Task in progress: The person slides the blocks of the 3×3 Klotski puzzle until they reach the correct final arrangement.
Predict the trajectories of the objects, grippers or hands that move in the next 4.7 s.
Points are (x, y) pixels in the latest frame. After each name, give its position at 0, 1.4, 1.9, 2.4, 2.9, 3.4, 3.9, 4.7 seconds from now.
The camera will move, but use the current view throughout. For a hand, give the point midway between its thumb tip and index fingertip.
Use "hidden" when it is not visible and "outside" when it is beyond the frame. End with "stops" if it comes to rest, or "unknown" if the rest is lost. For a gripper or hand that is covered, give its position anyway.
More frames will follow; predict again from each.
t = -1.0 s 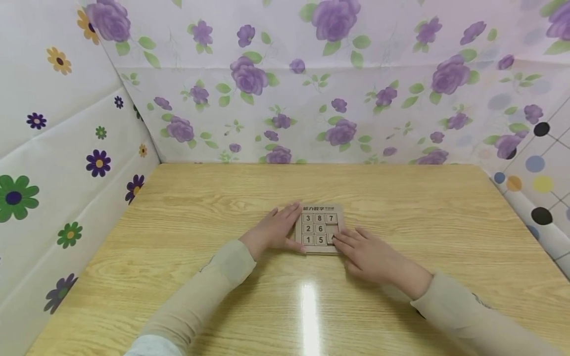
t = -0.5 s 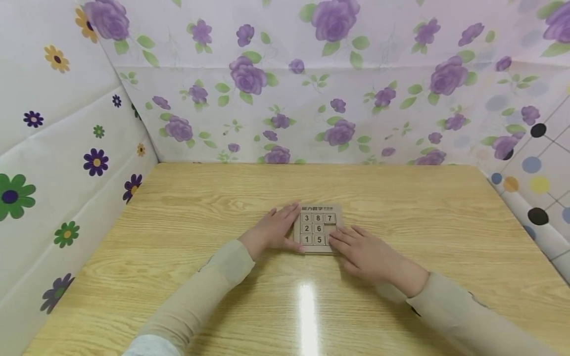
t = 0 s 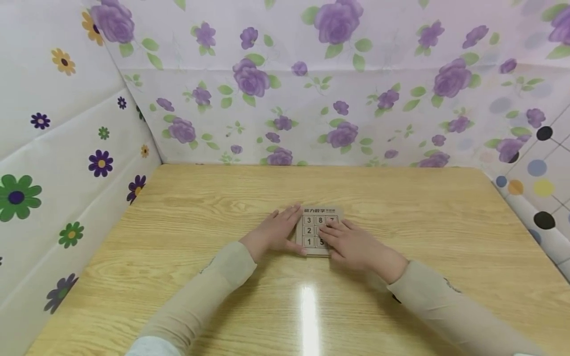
wooden number 4 tile: hidden hidden hidden (333, 242) (327, 242) (321, 242) stops
wooden number 5 tile: (322, 242) (321, 240) (321, 231) stops
wooden number 6 tile: (322, 230) (332, 230) (332, 230) (332, 230) (332, 230) (332, 230) (333, 232) (334, 242)
right hand: (320, 239) (323, 250) (322, 240) (335, 245) (332, 249) (327, 246) (334, 238) (335, 246)

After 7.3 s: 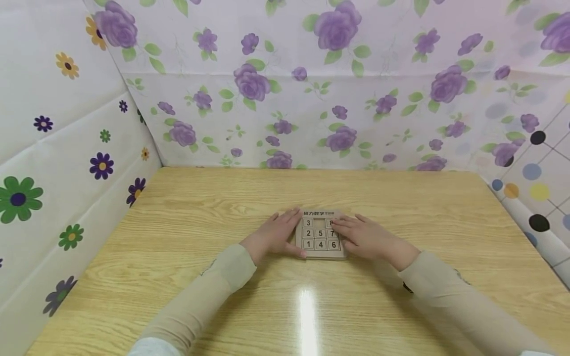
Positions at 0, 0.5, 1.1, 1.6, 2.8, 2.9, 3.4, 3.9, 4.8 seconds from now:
wooden number 3 tile: (308, 222) (308, 222) (311, 223) (320, 222) hidden hidden (320, 222) stops
right hand: (332, 231) (322, 229) (314, 230) (324, 231) (310, 233) (311, 236) (312, 251) (311, 241) (319, 251)

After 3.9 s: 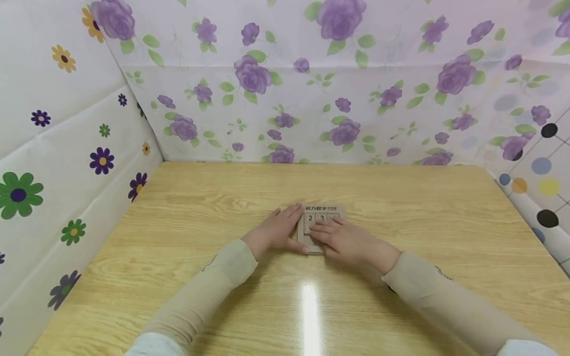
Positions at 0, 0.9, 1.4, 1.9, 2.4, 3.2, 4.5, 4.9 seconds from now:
right hand: (313, 237) (321, 247) (318, 246) (339, 246) (328, 237) (325, 235) (339, 245) (328, 239)

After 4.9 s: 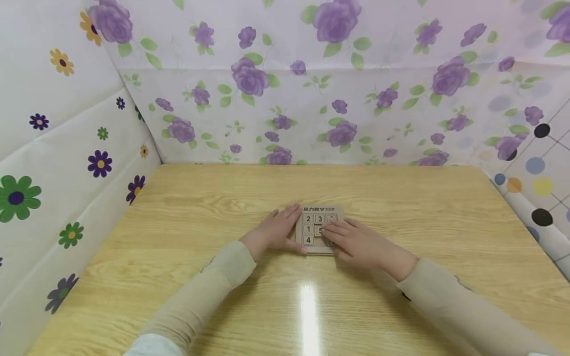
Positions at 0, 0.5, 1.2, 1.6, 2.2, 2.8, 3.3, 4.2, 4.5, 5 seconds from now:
wooden number 3 tile: (320, 219) (320, 219) (320, 219) (320, 219) (320, 219) (320, 219) (320, 218) (331, 219) hidden hidden
right hand: (325, 239) (321, 246) (333, 236) (324, 236) (330, 227) (332, 236) (321, 224) (328, 225) (314, 226) (319, 227)

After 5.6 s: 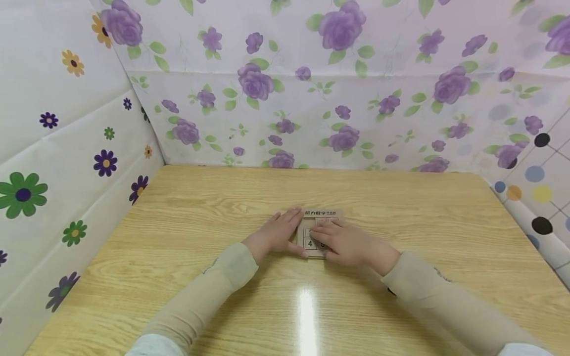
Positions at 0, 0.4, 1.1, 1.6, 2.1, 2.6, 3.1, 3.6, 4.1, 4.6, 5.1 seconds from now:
wooden number 4 tile: (310, 244) (310, 244) (310, 243) (310, 234) stops
wooden number 5 tile: (322, 245) (322, 245) hidden hidden (322, 243) (317, 243) (311, 244) stops
wooden number 6 tile: hidden hidden hidden hidden hidden hidden hidden (335, 244) (325, 244) stops
right hand: (313, 239) (310, 235) (313, 246) (312, 242) (319, 243) (322, 252) (317, 253) (336, 251) (325, 251) (332, 242) (333, 254)

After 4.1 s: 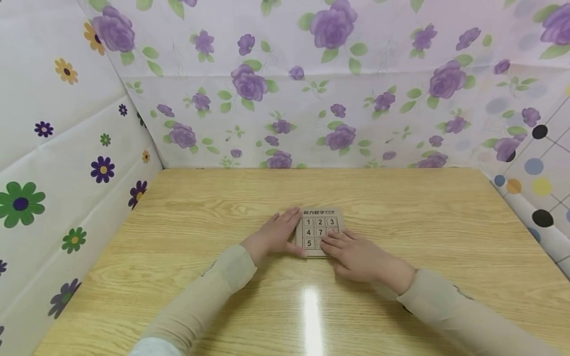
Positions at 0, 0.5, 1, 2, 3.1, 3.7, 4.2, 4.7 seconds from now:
wooden number 1 tile: (308, 222) (308, 222) (308, 222) (308, 222) (308, 222) (308, 222) (314, 222) (320, 222)
right hand: (323, 251) (330, 241) (332, 253) (332, 242) (328, 231) (314, 230) (315, 231) (318, 235)

